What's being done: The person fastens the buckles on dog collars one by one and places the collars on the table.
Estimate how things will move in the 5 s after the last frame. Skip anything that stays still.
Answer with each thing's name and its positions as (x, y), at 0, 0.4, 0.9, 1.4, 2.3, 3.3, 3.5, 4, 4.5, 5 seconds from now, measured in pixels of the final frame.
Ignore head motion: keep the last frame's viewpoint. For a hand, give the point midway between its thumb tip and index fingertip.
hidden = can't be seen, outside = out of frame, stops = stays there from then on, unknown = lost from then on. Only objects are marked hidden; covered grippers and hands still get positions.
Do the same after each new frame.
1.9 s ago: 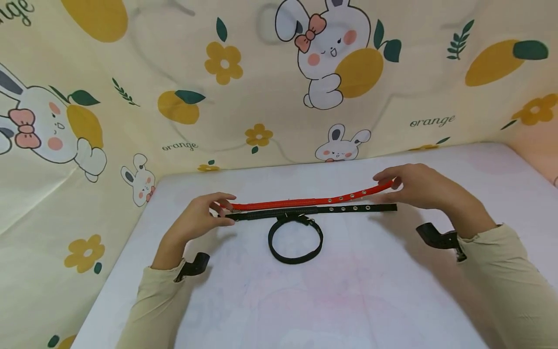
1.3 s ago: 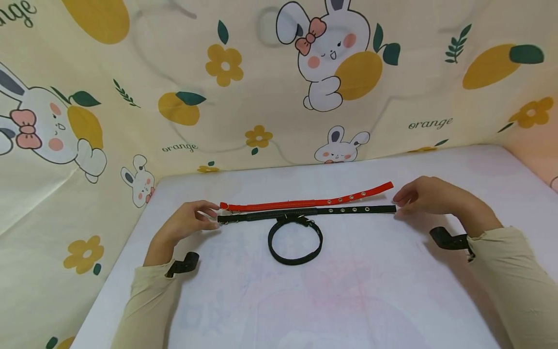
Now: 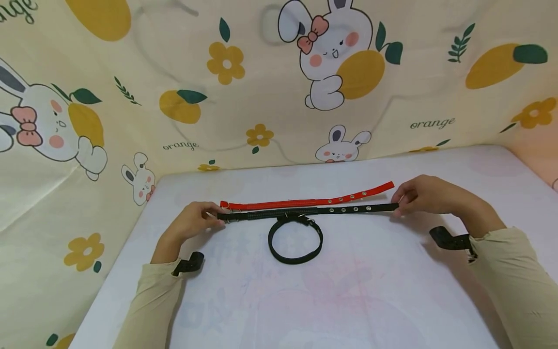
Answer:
black dog collar: (305, 211) (305, 211) (304, 211) (304, 211) (304, 210) (305, 207) (307, 208) (317, 210) (322, 222) (323, 230)
left hand: (230, 218) (229, 215) (229, 212) (224, 219) (228, 214) (234, 182) (238, 180) (263, 178) (284, 180) (292, 186)
right hand: (397, 210) (394, 202) (390, 195) (386, 195) (379, 188) (378, 161) (373, 159) (364, 159) (350, 173) (334, 188)

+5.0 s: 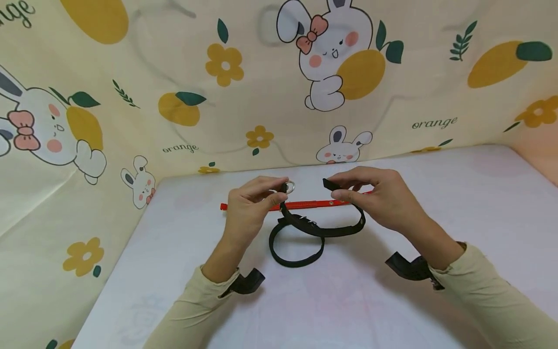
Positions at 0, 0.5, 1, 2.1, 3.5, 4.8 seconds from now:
black dog collar: (324, 233) (326, 239) (329, 241) (333, 240) (322, 226) (320, 237)
left hand: (293, 188) (301, 194) (304, 197) (312, 203) (301, 196) (304, 195)
right hand: (336, 189) (325, 202) (322, 206) (320, 207) (323, 198) (316, 200)

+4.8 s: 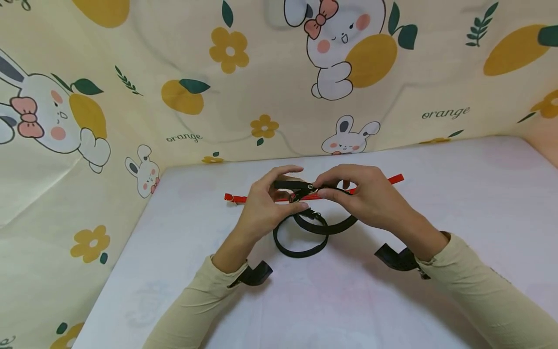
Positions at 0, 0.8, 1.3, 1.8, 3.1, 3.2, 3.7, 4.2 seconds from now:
black dog collar: (326, 230) (313, 221) (316, 218) (316, 217) (312, 222) (312, 223) (316, 223) (319, 220)
left hand: (310, 187) (300, 182) (306, 184) (304, 184) (290, 173) (289, 173) (306, 184) (297, 180)

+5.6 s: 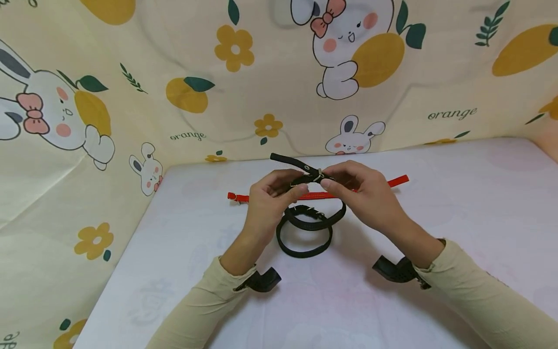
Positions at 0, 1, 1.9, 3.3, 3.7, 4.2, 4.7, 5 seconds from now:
black dog collar: (314, 226) (312, 223) (308, 209) (311, 206) stops
left hand: (310, 180) (307, 176) (295, 171) (297, 174) (309, 182) (314, 186) (312, 184) (310, 182)

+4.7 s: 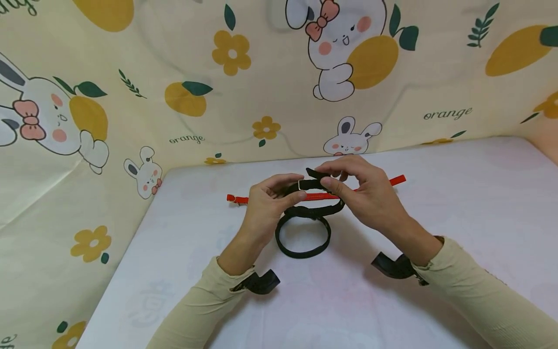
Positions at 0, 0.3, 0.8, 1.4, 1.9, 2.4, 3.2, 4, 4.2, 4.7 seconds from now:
left hand: (309, 185) (308, 184) (307, 184) (309, 185) (310, 184) (305, 180) (302, 179) (287, 168) (283, 166) (283, 165)
right hand: (324, 178) (324, 179) (324, 182) (322, 186) (321, 186) (321, 185) (326, 180) (332, 179) (332, 178) (332, 189)

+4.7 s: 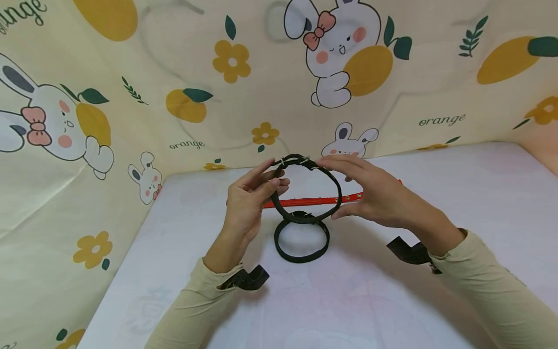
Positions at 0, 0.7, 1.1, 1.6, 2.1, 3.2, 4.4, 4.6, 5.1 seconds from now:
black dog collar: (307, 220) (308, 220) (302, 226) (275, 240) (251, 250) (247, 262) stops
left hand: (282, 169) (291, 186) (284, 193) (261, 209) (241, 223) (232, 234) (239, 197) (242, 201) (242, 206)
right hand: (330, 192) (337, 188) (328, 196) (300, 214) (274, 227) (287, 223) (399, 178) (397, 184) (393, 192)

